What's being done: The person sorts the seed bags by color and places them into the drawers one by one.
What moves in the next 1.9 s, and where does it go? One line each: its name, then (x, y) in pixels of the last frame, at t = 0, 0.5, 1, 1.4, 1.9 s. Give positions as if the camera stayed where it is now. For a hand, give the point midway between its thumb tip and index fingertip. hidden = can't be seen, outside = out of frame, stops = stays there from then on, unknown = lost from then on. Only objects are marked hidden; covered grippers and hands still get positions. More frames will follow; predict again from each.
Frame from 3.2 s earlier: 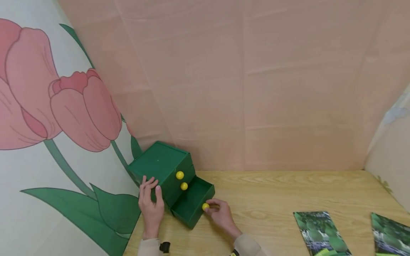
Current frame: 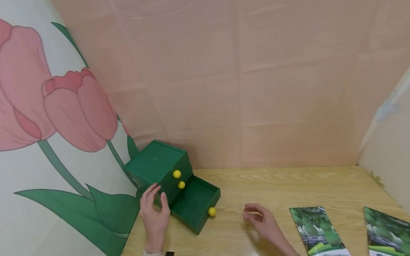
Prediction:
left hand: (170, 190) (206, 191) (239, 194) (257, 199) (278, 205)
right hand: (252, 211) (276, 210) (296, 215) (308, 221) (322, 227)

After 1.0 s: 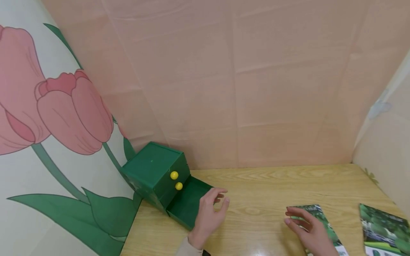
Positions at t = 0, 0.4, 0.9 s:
left hand: (237, 195) (255, 199) (275, 204)
right hand: (293, 214) (305, 219) (319, 225)

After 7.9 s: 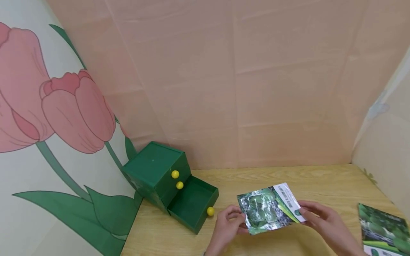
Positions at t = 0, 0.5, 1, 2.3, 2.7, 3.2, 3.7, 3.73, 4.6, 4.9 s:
green seed packet: (270, 208) (259, 208) (250, 206) (225, 202) (222, 202) (216, 198) (210, 196) (211, 196) (202, 197) (200, 197)
left hand: (254, 214) (244, 218) (237, 217) (218, 217) (215, 218) (210, 215) (205, 214) (205, 214) (200, 216) (198, 216)
right hand: (306, 208) (294, 205) (284, 199) (258, 188) (253, 188) (247, 184) (241, 180) (241, 180) (232, 179) (229, 178)

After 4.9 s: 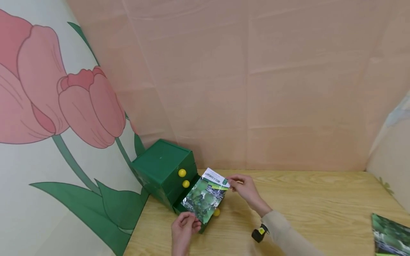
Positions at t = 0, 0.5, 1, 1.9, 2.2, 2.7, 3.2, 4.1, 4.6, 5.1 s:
green seed packet: (206, 196) (203, 195) (201, 194) (198, 196) (198, 197) (198, 199) (198, 198) stops
left hand: (203, 216) (200, 214) (199, 213) (196, 214) (196, 214) (196, 215) (195, 215) (194, 212) (191, 211) (189, 211)
right hand: (236, 180) (232, 179) (229, 179) (226, 181) (225, 183) (226, 185) (224, 184) (222, 182) stops

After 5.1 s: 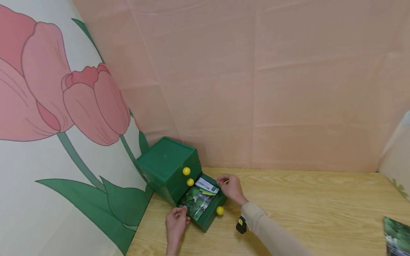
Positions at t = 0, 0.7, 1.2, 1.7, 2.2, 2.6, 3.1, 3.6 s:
left hand: (193, 209) (198, 209) (201, 207) (218, 208) (238, 214) (251, 219) (270, 229) (285, 238)
right hand: (225, 181) (234, 183) (249, 187) (266, 189) (294, 192) (318, 196) (346, 202) (372, 207)

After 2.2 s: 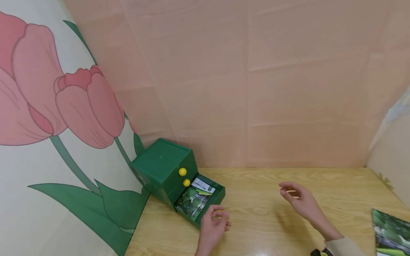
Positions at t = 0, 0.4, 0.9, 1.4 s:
left hand: (234, 212) (248, 217) (267, 225) (281, 233)
right hand: (288, 189) (312, 192) (338, 197) (362, 200)

